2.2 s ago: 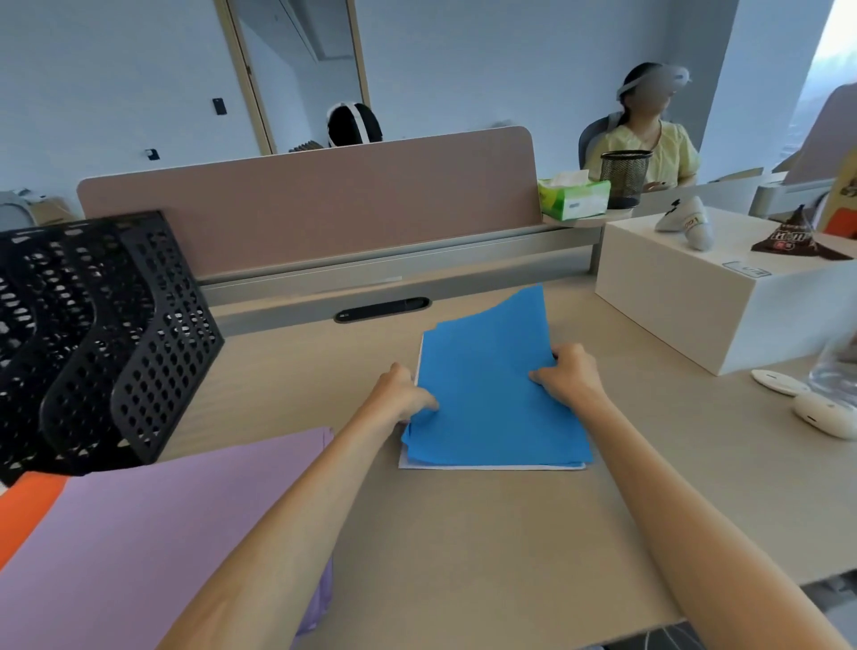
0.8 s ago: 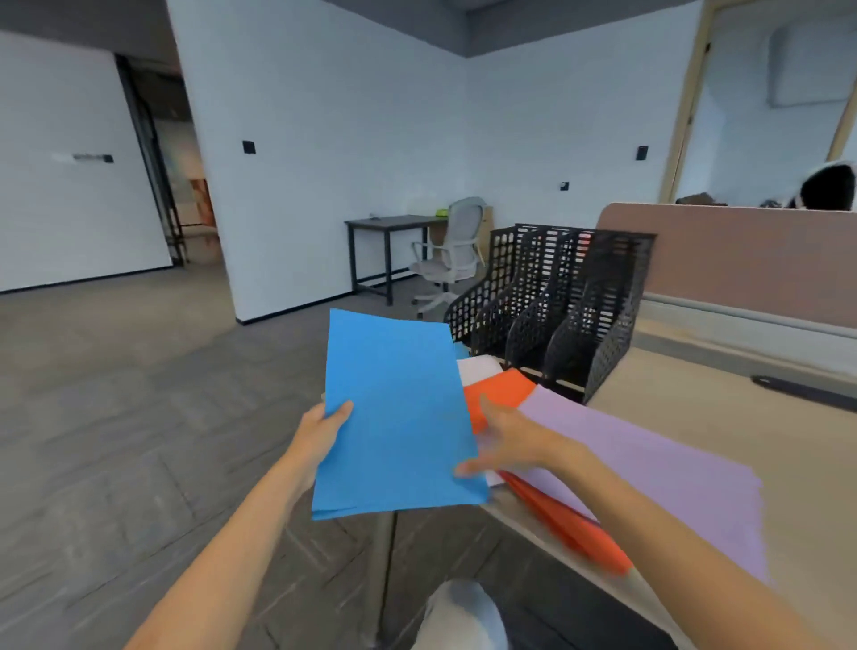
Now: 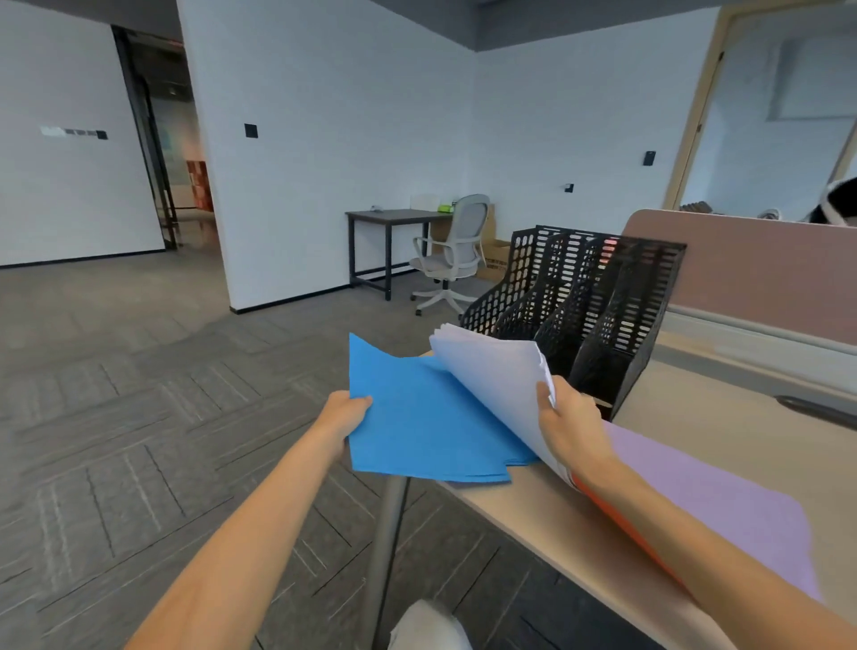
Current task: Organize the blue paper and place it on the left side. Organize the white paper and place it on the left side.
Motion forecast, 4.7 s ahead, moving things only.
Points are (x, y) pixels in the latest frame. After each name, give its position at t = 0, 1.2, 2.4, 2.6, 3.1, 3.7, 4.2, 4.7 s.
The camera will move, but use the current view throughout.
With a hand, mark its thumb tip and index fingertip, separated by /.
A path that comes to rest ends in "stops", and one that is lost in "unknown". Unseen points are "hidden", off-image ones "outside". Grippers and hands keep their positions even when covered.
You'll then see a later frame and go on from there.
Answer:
single white paper sheet: outside outside (727, 460) (542, 445) (430, 444) (513, 436) (472, 446) hidden
purple paper stack: (710, 509) outside outside outside outside outside (782, 543) (762, 524)
orange paper stack: (623, 527) (678, 479) (678, 479) (678, 479) (572, 437) (638, 425) (550, 445) (617, 461)
white paper stack: (502, 382) (558, 458) stops
left hand: (369, 402)/(377, 407) (674, 450)/(683, 449) (613, 413)/(624, 414) (462, 414)/(470, 412) (366, 433)/(379, 432) (443, 415)/(444, 412) (432, 407)/(419, 395) (541, 448)/(523, 420)
right hand: (547, 390)/(542, 397) (745, 464)/(741, 443) (759, 503)/(756, 476) (585, 512)/(607, 451) (579, 442)/(576, 426) (623, 411)/(622, 410) (568, 442)/(565, 430) (630, 465)/(624, 459)

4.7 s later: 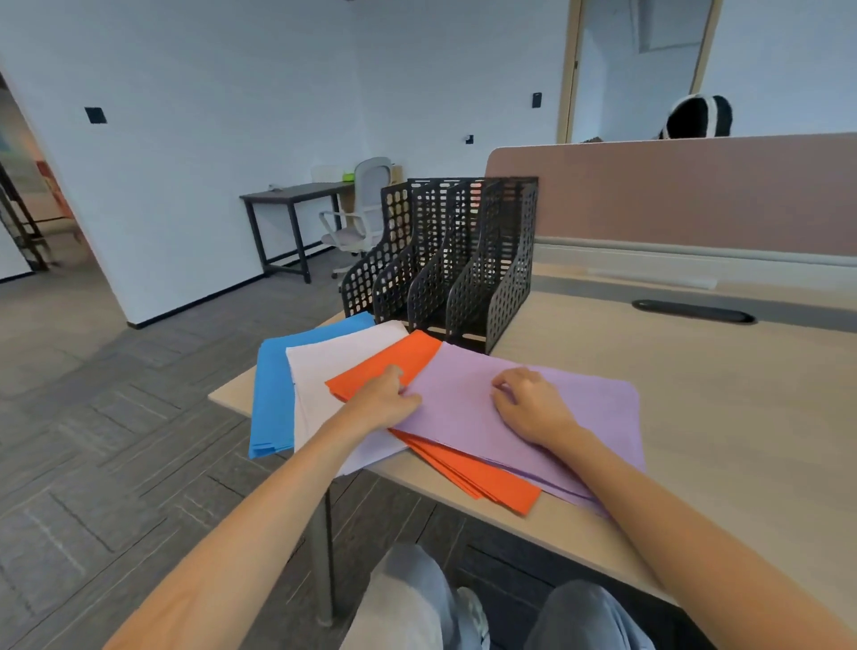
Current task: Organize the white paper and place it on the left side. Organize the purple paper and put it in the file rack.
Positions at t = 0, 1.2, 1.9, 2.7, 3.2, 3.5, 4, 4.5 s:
purple paper stack: (502, 415) (713, 230) outside (835, 296) (738, 262) (707, 291) (794, 302) (702, 249)
left hand: (416, 395)/(402, 374) (593, 180)/(599, 178) (713, 247)/(699, 238) (702, 308)/(702, 298) (629, 274)/(633, 286) (605, 288)/(603, 287) (676, 195)/(678, 189) (626, 251)/(631, 245)
right hand: (497, 391)/(495, 387) (737, 238)/(740, 239) (843, 320)/(849, 314) (808, 361)/(816, 359) (752, 327)/(755, 336) (741, 327)/(757, 351) (827, 275)/(817, 284) (737, 282)/(726, 295)

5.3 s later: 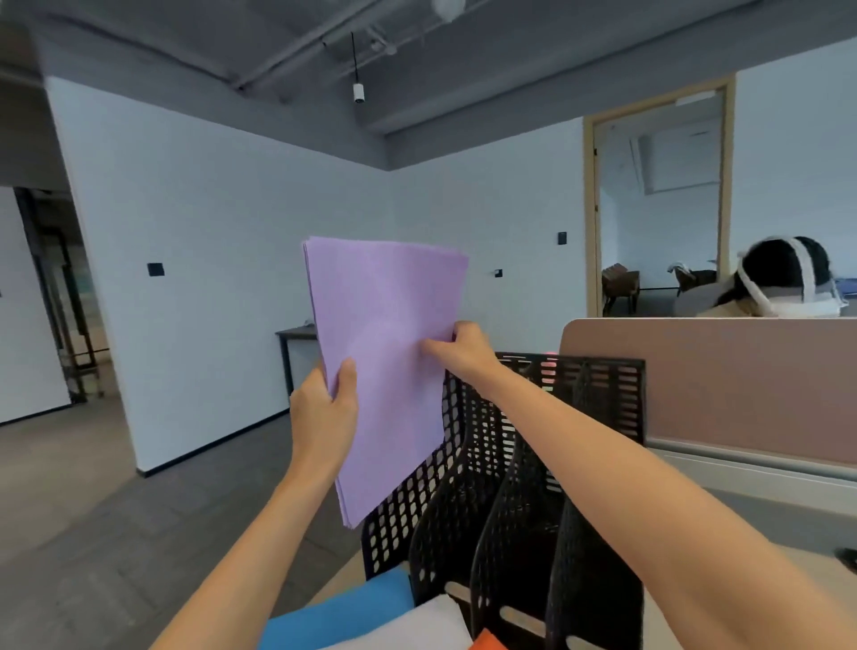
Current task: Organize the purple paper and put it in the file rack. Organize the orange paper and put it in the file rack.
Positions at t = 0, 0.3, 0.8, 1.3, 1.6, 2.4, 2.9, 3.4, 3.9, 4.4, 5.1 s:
purple paper stack: (388, 365) (403, 379) (432, 404) (448, 499) stops
orange paper stack: (487, 642) (487, 642) (487, 642) (487, 642) outside outside (736, 633) outside outside outside (733, 518)
left hand: (347, 359)/(359, 358) (376, 379)/(379, 378) (429, 427)/(414, 417) (409, 603)/(399, 553) outside outside (672, 589)/(659, 551) outside/(818, 617) (814, 626)/(760, 583) (830, 577)/(767, 541) (649, 536)/(646, 498)
right hand: (423, 345)/(435, 346) (434, 352)/(435, 355) (452, 359)/(447, 341) (475, 504)/(455, 498) outside outside outside outside outside outside outside/(853, 581)

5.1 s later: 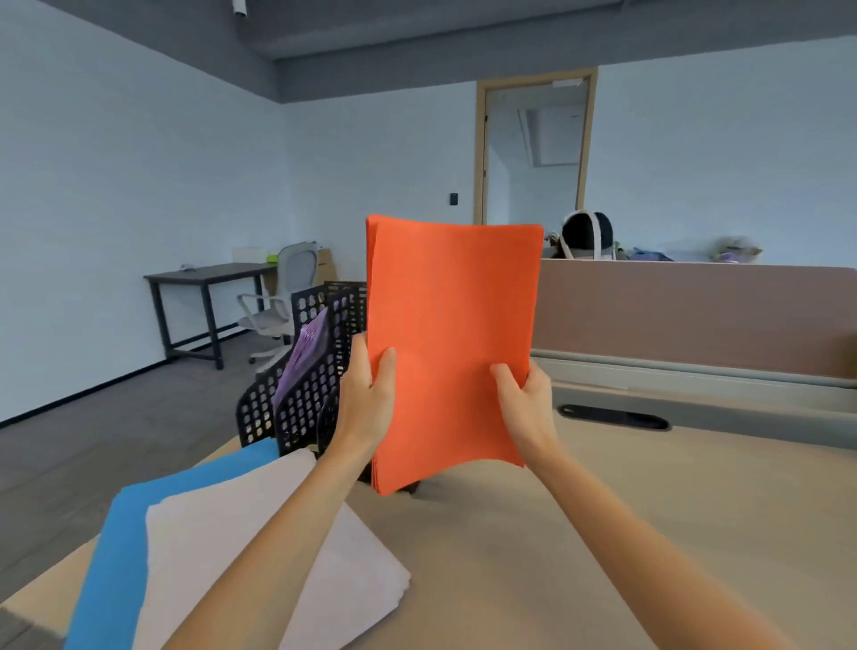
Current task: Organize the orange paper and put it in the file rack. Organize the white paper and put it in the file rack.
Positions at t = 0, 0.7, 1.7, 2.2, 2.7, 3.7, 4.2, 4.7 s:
orange paper stack: (450, 348) (292, 261) (335, 329) (340, 340) (333, 348) stops
white paper stack: (254, 556) (254, 556) (254, 556) (254, 556) (251, 577) (224, 586) stops
left hand: (391, 347)/(392, 328) (251, 258)/(256, 262) (316, 321)/(304, 313) (301, 357)/(299, 333) (193, 550)/(161, 531) (192, 538)/(194, 526) (180, 550)/(150, 540) (196, 547)/(193, 543)
right hand: (499, 367)/(489, 367) (337, 269)/(341, 268) (364, 272)/(366, 260) (356, 297)/(348, 283) (307, 478)/(314, 447) (299, 510)/(313, 484) stops

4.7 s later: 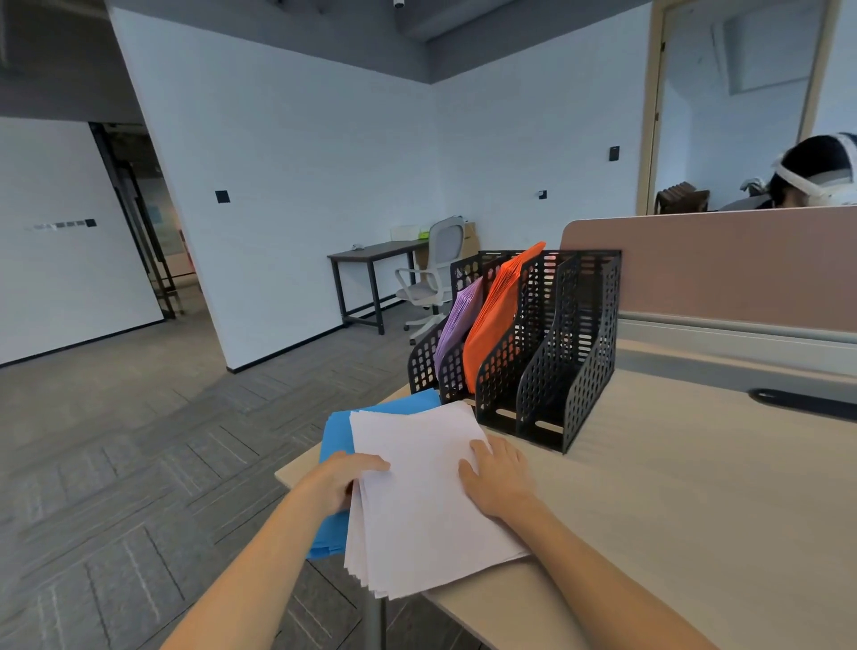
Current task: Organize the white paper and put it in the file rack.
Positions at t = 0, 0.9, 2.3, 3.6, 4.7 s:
white paper stack: (422, 496) (638, 380) (764, 410) (501, 260) (526, 304)
left hand: (389, 469)/(386, 466) (534, 347)/(549, 330) (695, 378)/(669, 354) (499, 234)/(500, 237) (513, 282)/(503, 264)
right hand: (464, 457)/(476, 438) (753, 375)/(759, 393) outside/(851, 419) (525, 241)/(533, 229) (565, 244)/(563, 227)

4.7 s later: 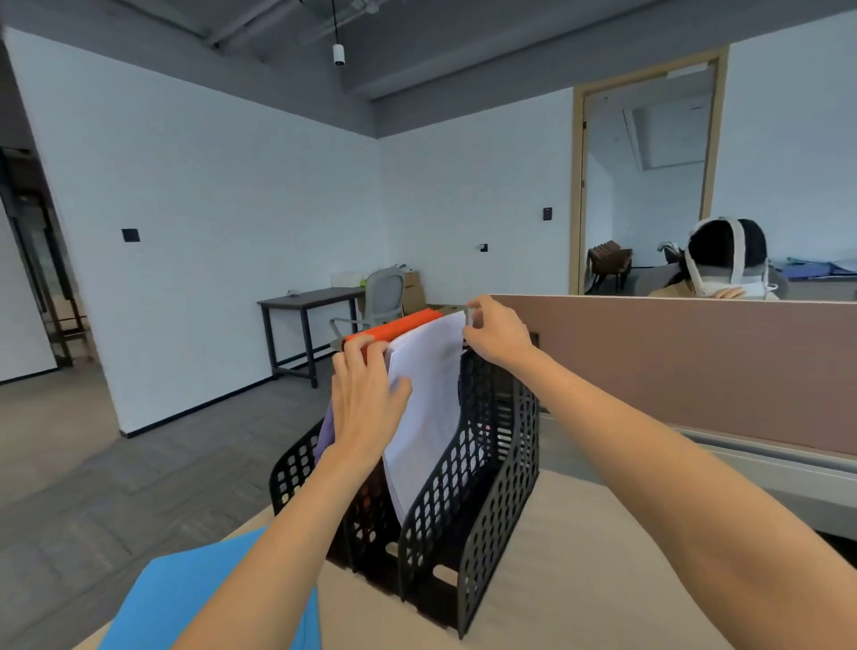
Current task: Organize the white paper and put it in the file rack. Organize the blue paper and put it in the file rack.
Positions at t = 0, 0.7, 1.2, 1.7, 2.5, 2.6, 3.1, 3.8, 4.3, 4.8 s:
white paper stack: (426, 402) (416, 420) stops
blue paper stack: (194, 596) (194, 596) outside outside (493, 492) (571, 544) (688, 571) outside outside (758, 648)
left hand: (400, 381)/(388, 358) (305, 511)/(317, 495) outside outside (377, 595)/(344, 536) (472, 639)/(435, 576) (583, 588)/(545, 526) (676, 546)/(656, 458) outside outside/(636, 593)
right hand: (470, 330)/(469, 308) (369, 481)/(361, 463) (274, 636)/(300, 601) outside/(244, 639) (629, 588)/(631, 556) outside/(715, 640) outside outside outside outside

